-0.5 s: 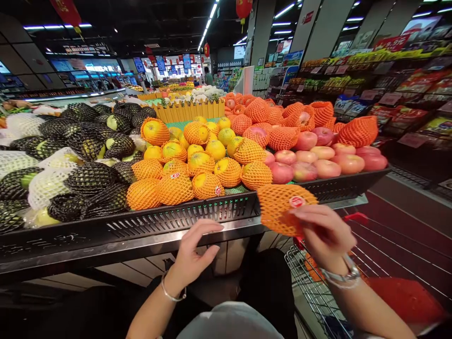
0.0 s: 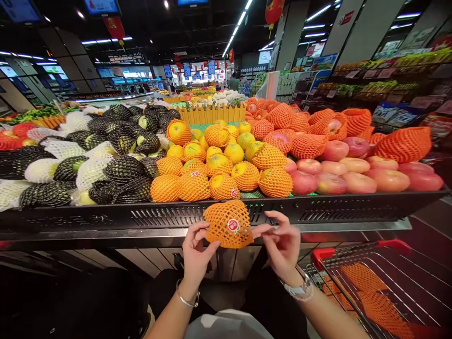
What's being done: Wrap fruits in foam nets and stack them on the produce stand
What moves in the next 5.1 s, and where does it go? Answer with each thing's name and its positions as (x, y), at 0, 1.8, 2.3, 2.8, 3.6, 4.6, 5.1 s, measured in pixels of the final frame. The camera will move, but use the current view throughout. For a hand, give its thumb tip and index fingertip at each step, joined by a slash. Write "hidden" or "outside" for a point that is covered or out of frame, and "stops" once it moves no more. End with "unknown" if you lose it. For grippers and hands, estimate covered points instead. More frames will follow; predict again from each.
orange foam net with sticker: (229, 224) (187, 241) (205, 225) (208, 226) (212, 227) (232, 230) (232, 236)
yellow papaya: (234, 153) (231, 150) (246, 173) (249, 219) (214, 217) (233, 236) (233, 240)
left hand: (221, 240)/(210, 227) (184, 243)/(176, 234) (182, 224)/(191, 215) unknown
right hand: (264, 237)/(266, 236) (234, 162)/(232, 145) (236, 192)/(243, 155) (245, 243)/(246, 202) (226, 235)/(227, 223) unknown

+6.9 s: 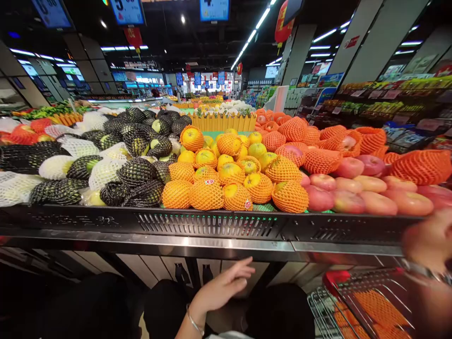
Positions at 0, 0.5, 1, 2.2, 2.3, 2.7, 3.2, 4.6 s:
orange foam net: hidden hidden hidden (245, 249) (246, 250) (249, 253) (242, 258) (202, 260)
left hand: (248, 282)/(253, 259) (280, 299)/(282, 286) (277, 296)/(278, 281) (225, 252)/(230, 259) (225, 255)/(230, 260) (237, 263)/(231, 246) (246, 274)/(245, 247) (201, 242)/(204, 234)

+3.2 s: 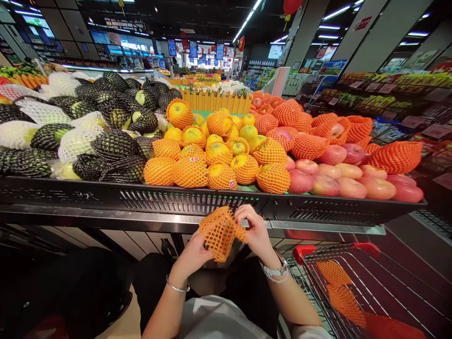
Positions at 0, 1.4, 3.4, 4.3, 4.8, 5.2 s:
orange foam net: (221, 233) (182, 234) (218, 230) (212, 242) (229, 234) (242, 228)
yellow papaya with green tip: (258, 143) hidden (249, 199) (227, 225) (235, 215) (249, 222)
left hand: (223, 246)/(224, 224) (181, 217)/(185, 210) (221, 214)/(220, 194) (235, 246)/(212, 206) unknown

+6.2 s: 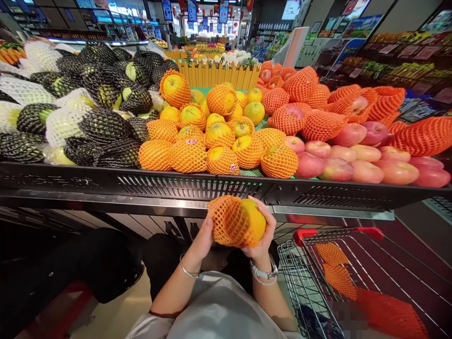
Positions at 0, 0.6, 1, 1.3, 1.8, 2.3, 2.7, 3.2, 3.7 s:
orange foam net: (230, 221) (223, 214) (208, 213) (219, 221) (215, 216) (217, 214) (250, 206) (233, 215) (322, 202)
yellow papaya with green tip: (245, 222) (230, 212) (213, 209) (225, 218) (216, 215) (218, 213) (250, 206) (234, 212) (322, 196)
left hand: (208, 216)/(226, 201) (230, 229)/(225, 209) (214, 229)/(214, 211) (216, 244)/(216, 221) (213, 215)/(214, 201) (227, 232)/(209, 209) (232, 242)/(238, 228) (241, 226)/(234, 197) (238, 254)/(250, 218)
right hand: (241, 248)/(257, 209) (251, 212)/(242, 195) (227, 219)/(232, 223) (248, 219)/(251, 227) (243, 212)/(246, 218) (249, 202)/(245, 189) (270, 214)/(262, 196) (240, 245)/(252, 190) (288, 215)/(339, 187)

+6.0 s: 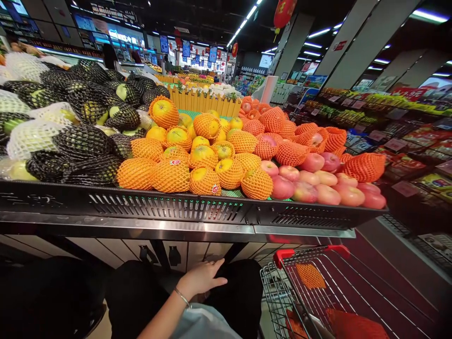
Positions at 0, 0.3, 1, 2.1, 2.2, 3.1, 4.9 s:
orange foam net: (297, 325) (298, 277) (244, 235) (195, 243) (202, 256) (233, 240) (253, 252)
left hand: (226, 282)/(224, 260) (222, 279)/(223, 257) (208, 247)/(213, 231) (190, 261)/(196, 242) (195, 279)/(204, 268) (223, 278)/(227, 263) (262, 131)/(264, 97)

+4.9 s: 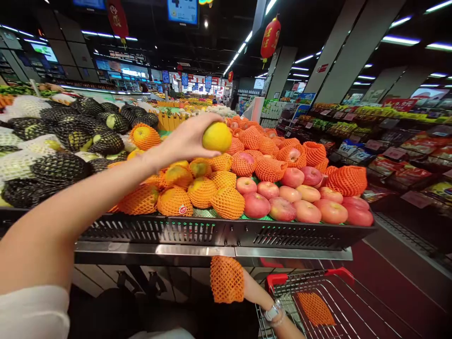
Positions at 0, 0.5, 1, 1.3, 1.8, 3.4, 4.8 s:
orange foam net: (227, 280) (207, 278) (178, 277) (174, 267) (159, 261) (155, 263) (155, 264)
yellow papaya: (217, 137) (159, 259) (150, 262) (155, 262) (151, 259) (159, 263) (157, 263)
left hand: (220, 153)/(221, 123) (131, 261)/(164, 232) (129, 261)/(153, 235) (139, 263)/(159, 235) (133, 262)/(147, 236) (136, 256)/(170, 258) (139, 275)/(154, 247)

